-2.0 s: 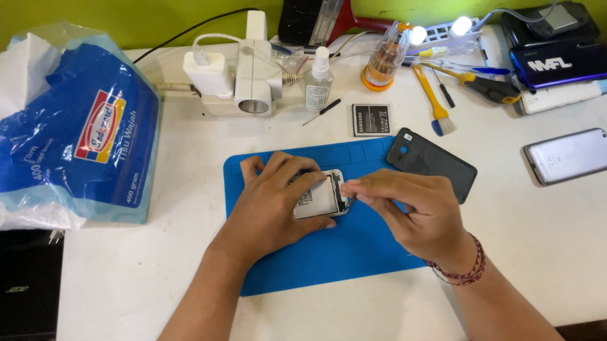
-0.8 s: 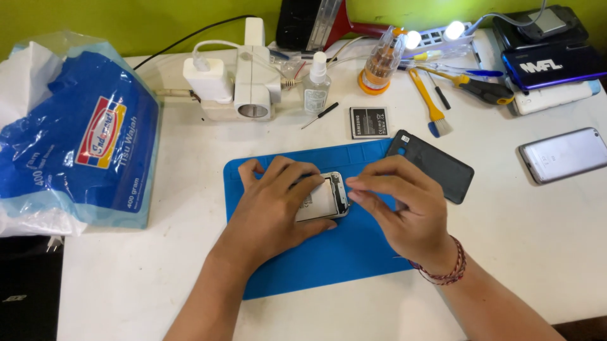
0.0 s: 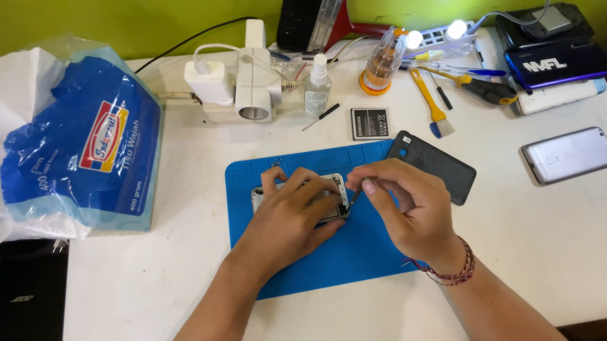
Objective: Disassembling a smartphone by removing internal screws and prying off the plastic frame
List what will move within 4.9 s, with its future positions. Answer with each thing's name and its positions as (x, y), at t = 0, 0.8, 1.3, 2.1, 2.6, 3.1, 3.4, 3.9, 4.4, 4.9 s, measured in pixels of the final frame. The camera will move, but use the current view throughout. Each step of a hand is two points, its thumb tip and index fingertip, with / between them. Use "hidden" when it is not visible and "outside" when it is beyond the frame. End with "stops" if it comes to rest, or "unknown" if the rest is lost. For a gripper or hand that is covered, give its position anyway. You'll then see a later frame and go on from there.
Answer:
silver precision screwdriver: (358, 191) (376, 184) (371, 186) (368, 188) (369, 188) (362, 192) (359, 193) (351, 193) (363, 178) (373, 169)
left hand: (341, 220)/(337, 208) (347, 213)/(344, 213) (341, 201)/(340, 208) (340, 197)/(345, 204) (336, 200)/(340, 209) (348, 224)/(348, 202) (347, 223)/(347, 202) (346, 219)/(352, 194) (344, 221)/(346, 211) (349, 212)/(345, 215)
right hand: (368, 183)/(356, 175) (388, 173)/(392, 150) (384, 174)/(387, 152) (380, 175)/(384, 154) (381, 172)/(384, 152) (367, 177)/(372, 172) (364, 179)/(369, 174) (354, 186)/(357, 172) (364, 165)/(363, 151) (376, 155)/(380, 137)

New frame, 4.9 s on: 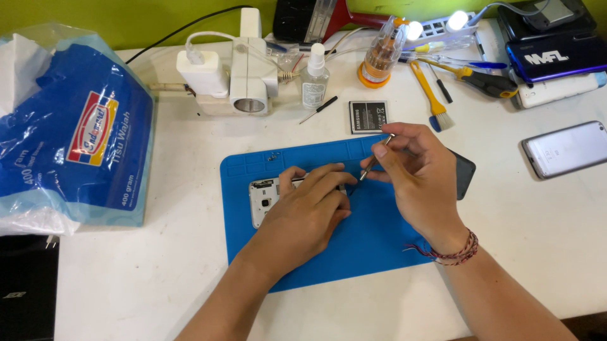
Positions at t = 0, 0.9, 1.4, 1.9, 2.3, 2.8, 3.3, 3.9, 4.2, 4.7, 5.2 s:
silver precision screwdriver: (373, 162) (360, 182) (355, 184) (351, 196) (331, 216) (402, 255) (402, 255) (400, 228) (396, 204) (395, 194) (395, 175)
left hand: (348, 207)/(343, 209) (352, 227)/(345, 198) (344, 212)/(344, 196) (342, 215)/(345, 200) (336, 212)/(339, 209) (343, 209)/(339, 204) (343, 212)/(344, 204) (344, 212)/(349, 191) (346, 211)/(349, 184) (346, 214)/(349, 182) (346, 214)/(348, 178)
right hand: (375, 148)/(380, 130) (357, 178)/(369, 158) (355, 182)/(366, 165) (350, 194)/(359, 183) (350, 193)/(352, 190) (351, 238)/(348, 237) (383, 232)/(411, 224) (382, 221)/(390, 226) (379, 222)/(382, 198) (381, 204)/(380, 189) (374, 180)/(387, 176)

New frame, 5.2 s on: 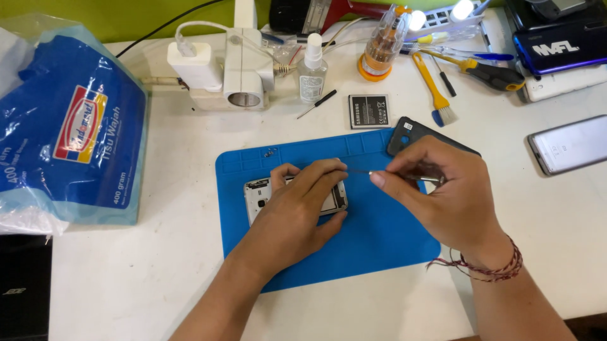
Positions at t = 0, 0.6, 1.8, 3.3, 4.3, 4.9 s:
silver precision screwdriver: (394, 175) (400, 148) (389, 170) (365, 188) (356, 189) (376, 180)
left hand: (345, 212)/(347, 175) (341, 215)/(340, 174) (347, 198)/(341, 201) (342, 208)/(342, 195) (342, 212)/(340, 198) (342, 199)/(339, 205)
right hand: (374, 178)/(387, 173) (411, 146)/(410, 141) (387, 158)/(384, 164) (355, 192)/(348, 167) (361, 184)/(351, 168) (386, 168)/(380, 162)

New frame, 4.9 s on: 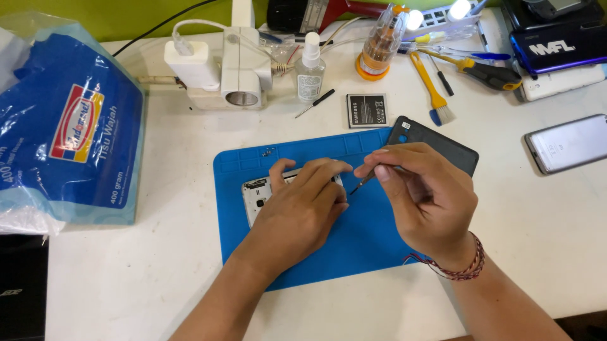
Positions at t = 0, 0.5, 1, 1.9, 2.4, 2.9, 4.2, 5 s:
opened white smartphone: (294, 194) (293, 195) (296, 195) (296, 195) (296, 198) (333, 172) (319, 224) (304, 216)
silver precision screwdriver: (370, 176) (369, 175) (376, 169) (357, 157) (349, 152) (403, 136) (395, 158) (370, 165)
left hand: (339, 198)/(336, 204) (339, 191)/(337, 197) (262, 147)/(262, 150) (253, 140)/(249, 141) (261, 139)/(253, 143) (275, 155)/(269, 130) (306, 198)/(318, 183) (310, 185)/(315, 181)
right hand: (382, 166)/(376, 160) (387, 160)/(383, 155) (391, 154)/(386, 150) (362, 174)/(340, 158) (314, 219)/(319, 164) (341, 203)/(373, 145) (404, 131)/(398, 134) (348, 190)/(337, 169)

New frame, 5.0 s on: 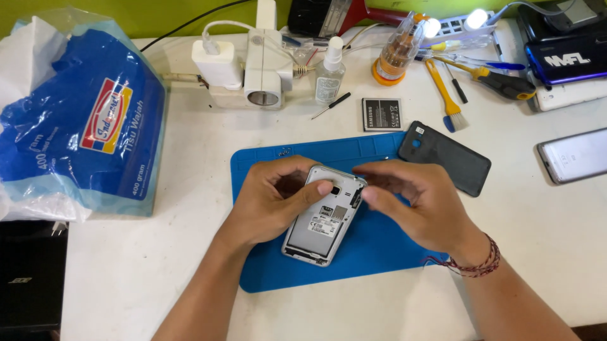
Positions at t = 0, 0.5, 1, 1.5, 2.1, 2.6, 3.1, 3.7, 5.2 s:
opened white smartphone: (324, 215) (344, 211) (345, 205) (346, 209) (338, 231) (337, 235) (338, 239) (330, 228) (326, 202)
left hand: (330, 185)/(334, 181) (325, 207)/(343, 191) (323, 201)/(343, 187) (341, 211)/(342, 150) (356, 226)/(358, 168) (357, 222)/(358, 167) (359, 223)/(361, 174) (326, 186)/(351, 158) (319, 164)/(358, 160)
right hand: (366, 192)/(355, 171) (376, 188)/(363, 167) (354, 200)/(360, 169) (339, 228)/(353, 161) (366, 204)/(357, 174) (364, 206)/(356, 174) (366, 200)/(357, 178) (342, 216)/(357, 174) (339, 203)/(374, 164)

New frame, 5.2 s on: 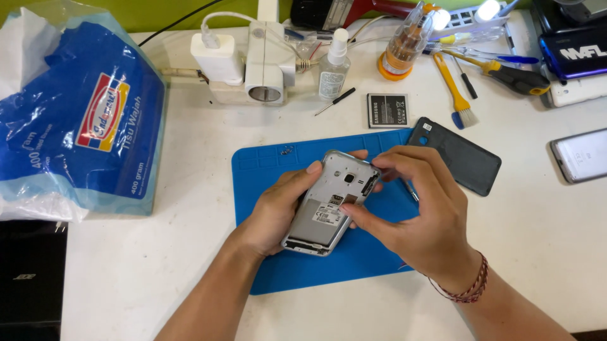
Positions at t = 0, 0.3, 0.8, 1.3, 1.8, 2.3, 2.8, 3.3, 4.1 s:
opened white smartphone: (330, 203) (332, 204) (333, 221) (341, 228) (348, 232) (354, 205) (363, 211) (359, 208) (341, 206)
left hand: (323, 163)/(363, 158) (314, 173)/(360, 171) (311, 208)/(353, 213) (309, 223)/(361, 215) (304, 238)/(359, 219) (329, 234)/(359, 186) (343, 237)/(368, 191) (340, 233)/(367, 185) (336, 202)/(358, 152)
right hand: (343, 203)/(380, 162) (345, 208)/(389, 173) (345, 235)/(396, 207) (349, 241)/(400, 229) (350, 243)/(396, 232) (348, 236)/(374, 204) (346, 237)/(374, 220) (344, 237)/(368, 219) (355, 214)/(370, 167)

